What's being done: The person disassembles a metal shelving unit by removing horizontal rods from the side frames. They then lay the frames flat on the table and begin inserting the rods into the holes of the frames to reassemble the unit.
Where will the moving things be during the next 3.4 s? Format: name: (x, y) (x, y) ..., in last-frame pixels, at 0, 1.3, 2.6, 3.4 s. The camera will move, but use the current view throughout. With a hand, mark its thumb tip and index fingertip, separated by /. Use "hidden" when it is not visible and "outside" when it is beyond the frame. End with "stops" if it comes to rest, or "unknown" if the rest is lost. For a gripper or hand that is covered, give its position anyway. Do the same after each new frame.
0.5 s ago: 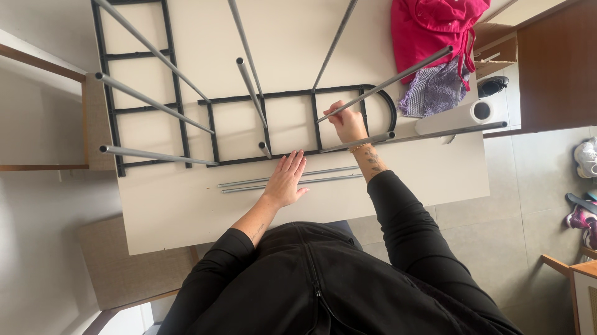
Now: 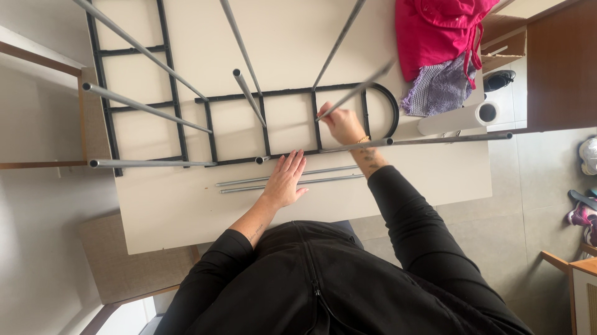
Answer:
gray metal rod: (288, 176) (286, 173) (485, 78) (403, 78)
left hand: (308, 192)/(304, 158) (295, 215)/(300, 189) (299, 192)/(305, 183) (320, 182)/(328, 170)
right hand: (321, 115)/(322, 113) (334, 176)/(328, 170) (403, 92)/(404, 88) (375, 89)/(376, 87)

